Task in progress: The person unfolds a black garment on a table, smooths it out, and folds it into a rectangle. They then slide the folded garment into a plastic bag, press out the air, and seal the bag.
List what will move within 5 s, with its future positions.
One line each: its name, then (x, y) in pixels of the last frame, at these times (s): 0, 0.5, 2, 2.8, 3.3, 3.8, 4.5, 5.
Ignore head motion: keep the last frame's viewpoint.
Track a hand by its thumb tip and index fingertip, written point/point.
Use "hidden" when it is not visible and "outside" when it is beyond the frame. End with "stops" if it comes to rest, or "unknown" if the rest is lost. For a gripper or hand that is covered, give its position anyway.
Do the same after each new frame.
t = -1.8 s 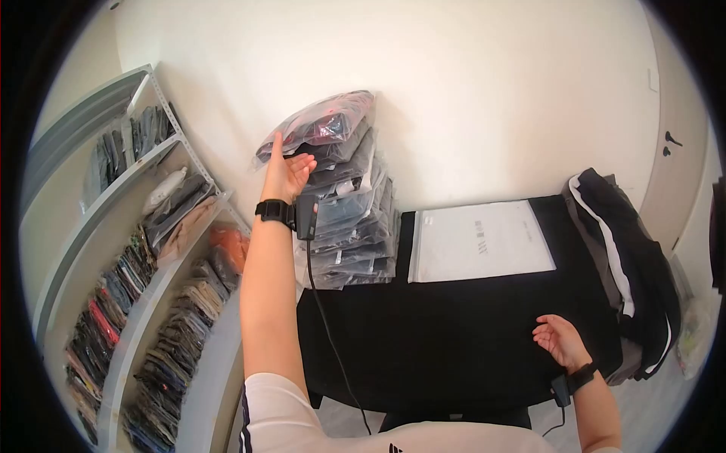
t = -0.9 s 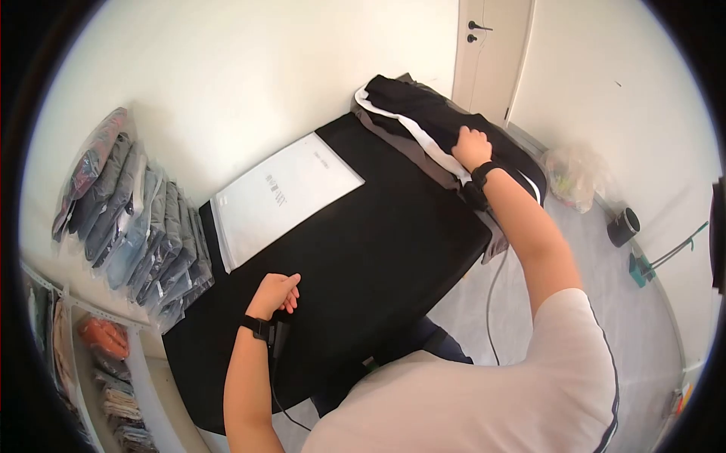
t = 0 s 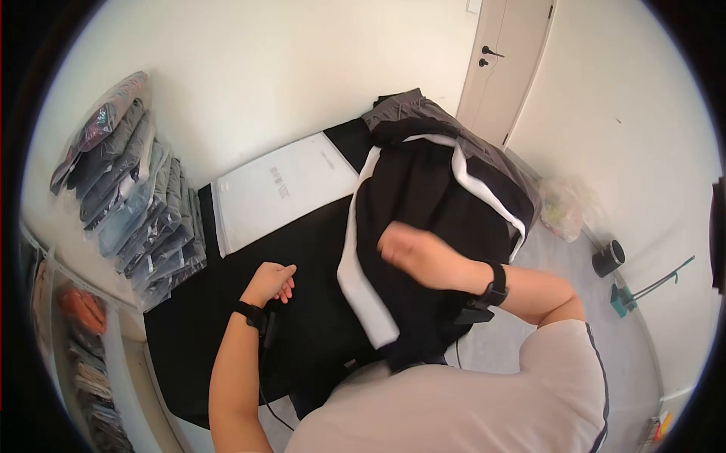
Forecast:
black hoodie with white sleeve stripes: (425, 221) (407, 230) (527, 223) (165, 227) (95, 219) (226, 225) (358, 232) (366, 230)
left hand: (293, 266)/(289, 287) (335, 231)/(330, 242) (407, 179)/(410, 177) unknown
right hand: (388, 252)/(388, 253) (443, 156)/(452, 145) unknown

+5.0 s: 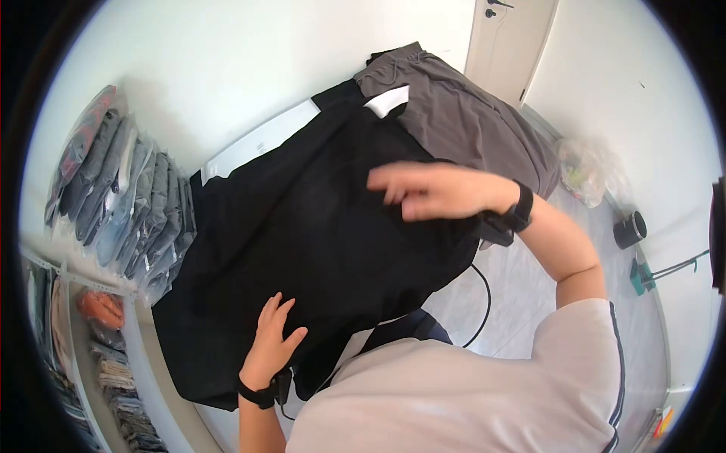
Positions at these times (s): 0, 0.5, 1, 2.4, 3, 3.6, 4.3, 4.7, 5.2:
black hoodie with white sleeve stripes: (329, 221) (337, 221) (331, 230) (352, 221) (317, 228) (336, 236) (316, 264) (320, 266) (351, 241)
left hand: (303, 334)/(293, 303) (317, 333)/(300, 298) (318, 332)/(299, 298) (282, 335)/(269, 304) (203, 307)/(188, 307) (205, 312)/(195, 319) (239, 378)/(230, 397) (226, 381)/(226, 391) (264, 378)/(265, 372)
right hand: (413, 199)/(391, 179) (649, 103)/(633, 91) (464, 217)/(460, 198) (552, 81)/(549, 83) (342, 147)/(342, 151) (449, 262)/(446, 255) (543, 218)/(524, 213) (551, 235)/(534, 228) (515, 201)/(515, 211)

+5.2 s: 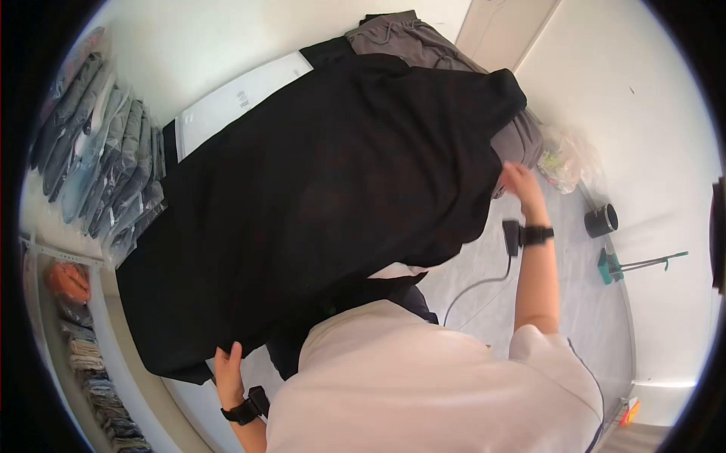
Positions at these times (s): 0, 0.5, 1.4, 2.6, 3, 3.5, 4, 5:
black hoodie with white sleeve stripes: (335, 187) (337, 195) (324, 234) (302, 193) (324, 183) (327, 172) (361, 163) (348, 161)
left hand: (234, 343)/(236, 337) (224, 341)/(232, 343) (230, 368)/(244, 370) (182, 285)/(192, 263) (182, 283)/(191, 262) (190, 291)/(189, 268) (216, 320)/(219, 273) (269, 136)/(260, 130)
right hand: (502, 165)/(499, 175) (509, 113)/(508, 119) (543, 214)/(526, 208) (495, 150)/(488, 148) (440, 244)/(436, 226) (452, 45)/(433, 57) (504, 153)/(499, 144) (500, 122)/(490, 131)

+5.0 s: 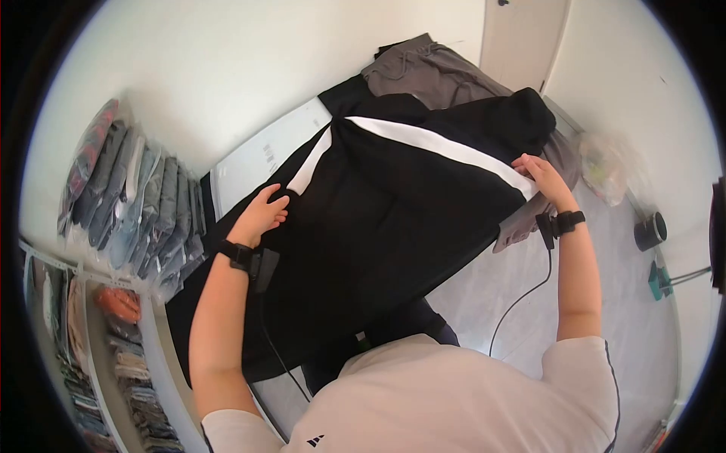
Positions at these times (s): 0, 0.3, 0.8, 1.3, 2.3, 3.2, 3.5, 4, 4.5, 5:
black hoodie with white sleeve stripes: (363, 221) (372, 212) (385, 212) (371, 227) (318, 250) (312, 254) (316, 247) (317, 252) (294, 261) (291, 261)
left hand: (287, 200)/(281, 192) (288, 191)/(282, 190) (219, 163)/(218, 169) (195, 161)/(189, 163) (237, 340)/(225, 329) (205, 325)/(199, 320) (221, 323)/(222, 334) (231, 343)/(233, 345) (212, 300)/(217, 305) (215, 297)/(215, 310)
right hand: (523, 157)/(515, 166) (532, 153)/(517, 167) (532, 157)/(522, 179) (522, 186)/(528, 183) (532, 188)/(534, 180) (533, 189)/(534, 180) (532, 189)/(533, 180) (532, 190)/(533, 181) (486, 209)/(463, 183) (445, 222)/(436, 210)

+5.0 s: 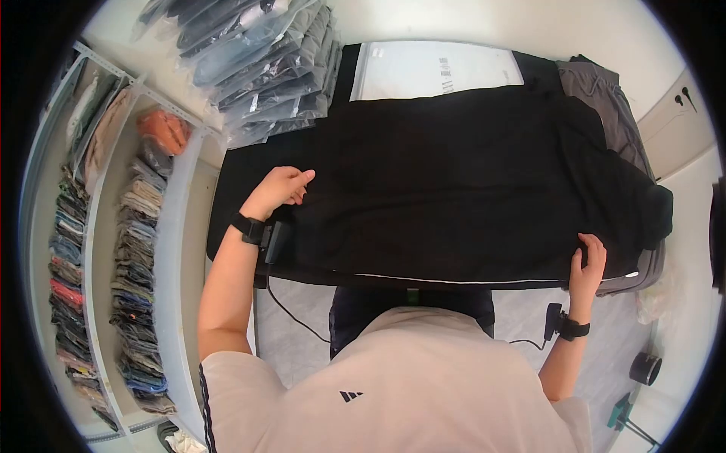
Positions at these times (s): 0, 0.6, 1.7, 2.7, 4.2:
black hoodie with white sleeve stripes: (442, 190) (451, 184) (507, 164) (478, 177) (482, 170)
left hand: (313, 173)/(302, 187) (308, 158)/(303, 162) (326, 123)/(325, 114) (309, 112)/(306, 105) (318, 118)/(314, 115)
right hand: (581, 251)/(583, 236) (581, 252)/(583, 236) (592, 98)/(592, 105) (580, 38)/(580, 45) (574, 102)/(580, 104)

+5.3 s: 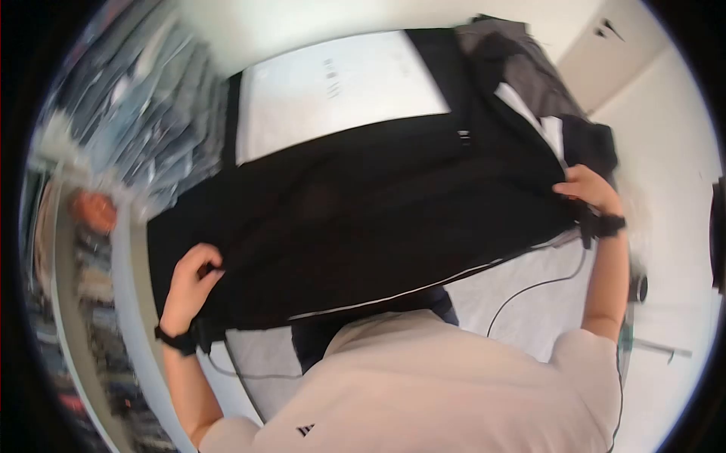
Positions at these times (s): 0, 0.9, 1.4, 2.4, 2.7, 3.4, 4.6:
black hoodie with white sleeve stripes: (391, 215) (464, 194) (451, 198) (439, 216) (473, 217) (461, 206) (405, 213)
left hand: (217, 278)/(214, 265) (466, 154)/(481, 131) (511, 149)/(529, 140) (287, 361)/(294, 352) (279, 416)/(261, 406) (209, 301)/(205, 280) (199, 215)/(194, 218)
right hand: (556, 186)/(569, 193) (587, 165)/(578, 163) (561, 128)/(557, 154) (564, 137)/(564, 146) (565, 144)/(552, 123) (557, 144)/(552, 141) (554, 135)/(554, 142)

